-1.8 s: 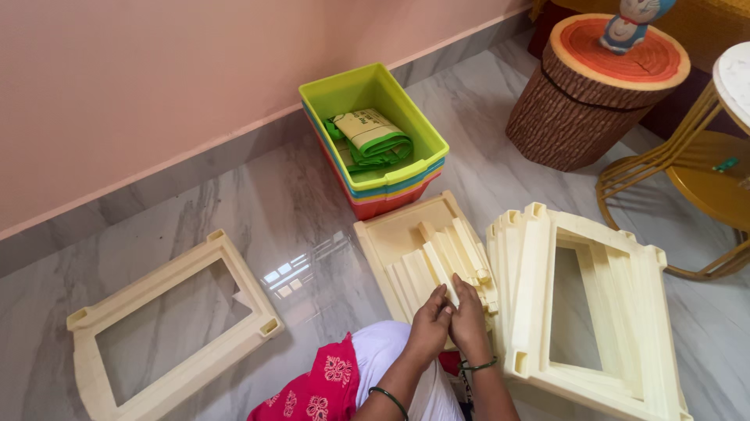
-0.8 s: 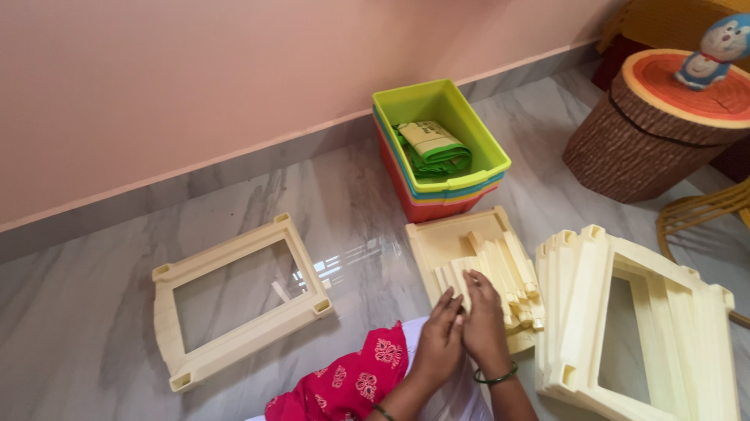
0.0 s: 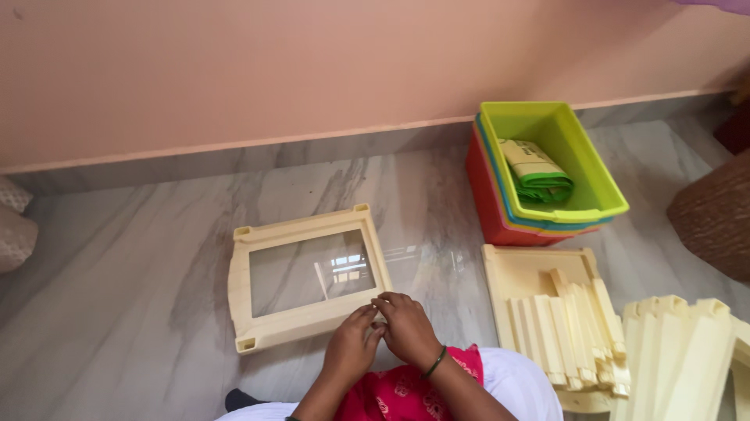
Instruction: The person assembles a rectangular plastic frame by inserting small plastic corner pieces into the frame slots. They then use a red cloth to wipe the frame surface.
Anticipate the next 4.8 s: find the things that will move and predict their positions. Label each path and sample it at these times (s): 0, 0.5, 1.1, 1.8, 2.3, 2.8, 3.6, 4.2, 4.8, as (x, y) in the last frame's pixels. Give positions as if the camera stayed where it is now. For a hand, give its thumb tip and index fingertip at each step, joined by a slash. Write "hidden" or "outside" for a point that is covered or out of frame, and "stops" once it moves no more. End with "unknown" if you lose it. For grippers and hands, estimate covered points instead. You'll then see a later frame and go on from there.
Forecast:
cream rectangular plastic frame: (311, 275) (311, 275) (309, 272) (300, 268) (297, 263) (300, 273) (318, 276) (321, 266) (334, 270)
small cream plastic corner piece: hidden hidden hidden hidden hidden hidden (383, 317) (387, 332) (393, 347)
small cream plastic corner piece: hidden hidden hidden hidden hidden (393, 308) (411, 284) (409, 250) (413, 223)
left hand: (381, 328)/(376, 306) (370, 326)/(369, 304) (358, 325)/(363, 298) (357, 313)/(359, 287) (356, 304)/(361, 277) (360, 299)/(371, 278) (370, 295)/(367, 286) (359, 321)/(354, 287) (358, 345)/(364, 309)
right hand: (383, 325)/(374, 300) (377, 329)/(374, 304) (383, 330)/(372, 300) (377, 312)/(368, 294) (368, 309)/(381, 267) (370, 313)/(398, 268) (402, 284)/(406, 275) (391, 298)/(399, 291) (394, 295)/(400, 289)

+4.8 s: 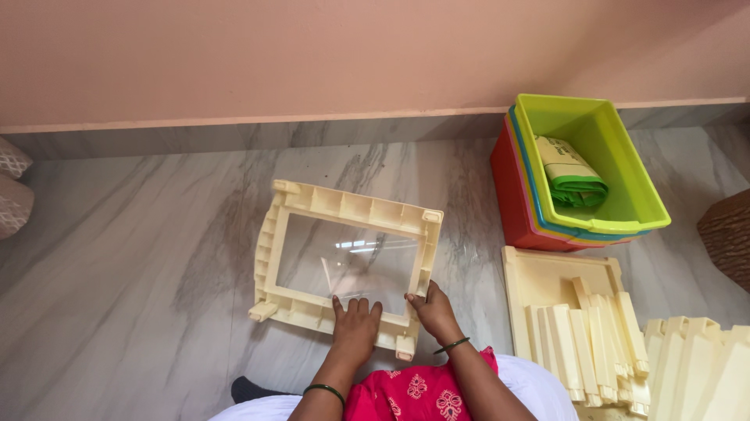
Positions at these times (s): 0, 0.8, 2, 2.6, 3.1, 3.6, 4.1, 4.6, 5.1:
cream rectangular plastic frame: (347, 264) (317, 274) (314, 278) stops
small cream plastic corner piece: (404, 349) hidden (392, 325) (393, 326) (391, 326) (390, 326) (390, 324) (391, 321) (412, 307)
small cream plastic corner piece: (432, 219) (384, 208) (379, 215) stops
left hand: (368, 345)/(376, 307) (366, 342)/(363, 300) (391, 339)/(388, 320) (389, 333)/(385, 325) (385, 330)/(384, 323) (386, 329)/(385, 323) (387, 331)/(384, 322) (391, 331)/(385, 323) (412, 318)/(407, 303)
right hand: (408, 294)/(414, 287) (389, 326)/(395, 298) (396, 337)/(392, 320) (394, 332)/(393, 322) (392, 328)/(390, 321) (391, 328)/(392, 324) (393, 328)/(392, 320) (397, 325)/(395, 317) (413, 313)/(418, 303)

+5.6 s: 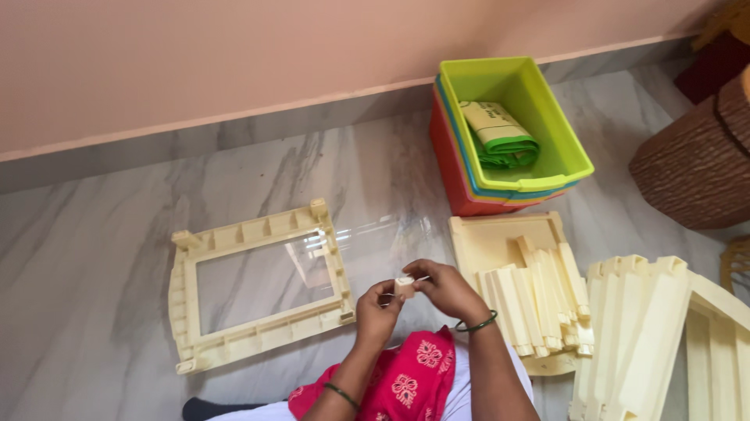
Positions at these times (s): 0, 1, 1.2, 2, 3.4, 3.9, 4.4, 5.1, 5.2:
cream rectangular plastic frame: (262, 287) (262, 287) (262, 287) (267, 285) (274, 271) (284, 262) (307, 250) stops
small cream plastic corner piece: (404, 287) (442, 284) stops
small cream plastic corner piece: (319, 208) (319, 208) (319, 208) (321, 210) (344, 210) (360, 215) (391, 232) (388, 244) (390, 244)
left hand: (403, 294)/(398, 282) (441, 291)/(436, 285) (439, 292)/(433, 284) (358, 319)/(352, 310) (339, 324)/(343, 315) (348, 330)/(342, 312) (338, 329)/(338, 316) (335, 320)/(330, 308) (333, 319)/(331, 309)
right hand: (416, 285)/(406, 271) (449, 273)/(443, 265) (453, 271)/(444, 261) (367, 314)/(360, 300) (353, 326)/(350, 321) (357, 318)/(347, 307) (352, 325)/(341, 314) (345, 322)/(337, 314) (352, 308)/(341, 298)

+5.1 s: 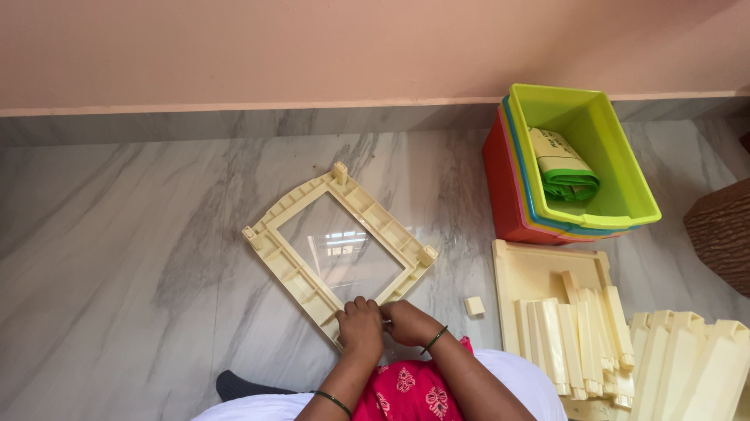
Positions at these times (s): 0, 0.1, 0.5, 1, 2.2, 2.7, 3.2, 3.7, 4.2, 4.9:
cream rectangular plastic frame: (341, 251) (341, 251) (341, 252) (332, 259) (320, 258) stops
small cream plastic corner piece: (428, 255) (429, 255) (426, 263) (414, 283) (391, 305) (395, 304) (391, 301) (395, 302) (390, 311) (389, 308)
left hand: (371, 323)/(367, 311) (369, 322)/(367, 312) (364, 323)/(363, 312) (366, 322)/(364, 311) (382, 324)/(381, 304) (384, 325)/(381, 311) (386, 320)/(386, 303) (389, 323)/(388, 300) (385, 324)/(383, 305) (390, 323)/(382, 303)
right hand: (384, 327)/(375, 318) (392, 314)/(381, 303) (400, 316)/(392, 303) (395, 321)/(385, 309) (387, 304)/(380, 294) unknown

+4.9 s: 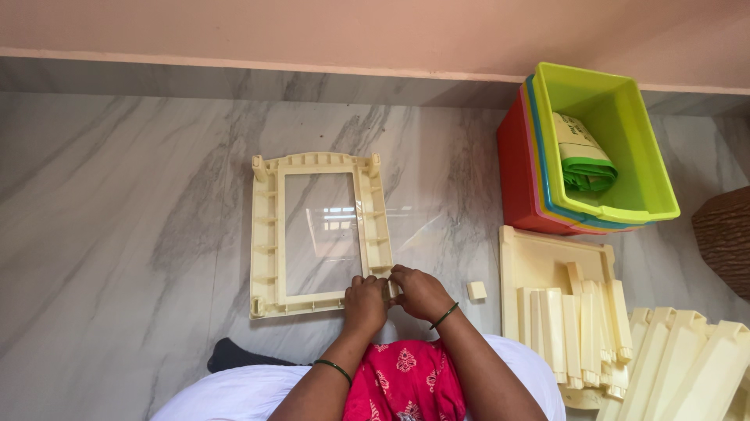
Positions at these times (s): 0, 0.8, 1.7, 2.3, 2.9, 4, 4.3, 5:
cream rectangular plastic frame: (321, 234) (322, 235) (322, 235) (324, 235) (324, 235) (331, 234) (344, 228) (344, 227)
small cream plastic corner piece: (394, 288) (396, 283) (403, 275) (451, 283) hidden (463, 288) stops
left hand: (392, 303)/(386, 283) (394, 299)/(387, 280) (399, 285)/(392, 263) (450, 329)/(448, 289) (454, 329)/(445, 291) (402, 300)/(400, 288) (404, 302)/(403, 289) (397, 304)/(391, 271)
right hand: (393, 303)/(395, 285) (394, 297)/(400, 280) (398, 284)/(400, 262) (451, 285)/(445, 279) (449, 290)/(447, 282) (408, 285)/(394, 271) stops

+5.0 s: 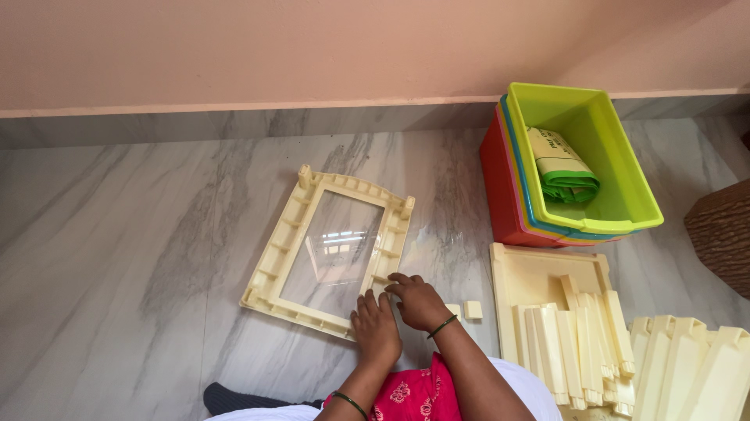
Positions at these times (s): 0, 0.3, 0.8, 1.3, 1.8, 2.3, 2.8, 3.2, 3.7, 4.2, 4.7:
cream rectangular plastic frame: (332, 255) (328, 261) (331, 261) (328, 264) (329, 263) (321, 266) (312, 267) (302, 269) stops
left hand: (389, 330)/(381, 296) (379, 313)/(373, 292) (378, 313)/(373, 287) (378, 316)/(377, 284) (376, 310)/(374, 285) (372, 309)/(370, 298) (375, 311)/(372, 296) (383, 310)/(379, 299) stops
right hand: (401, 308)/(388, 291) (393, 307)/(379, 292) (398, 303)/(387, 285) (406, 297)/(396, 278) (395, 305)/(398, 278) (395, 287)/(391, 278) (399, 299)/(398, 284) (387, 313)/(385, 293) (389, 309)/(386, 294) stops

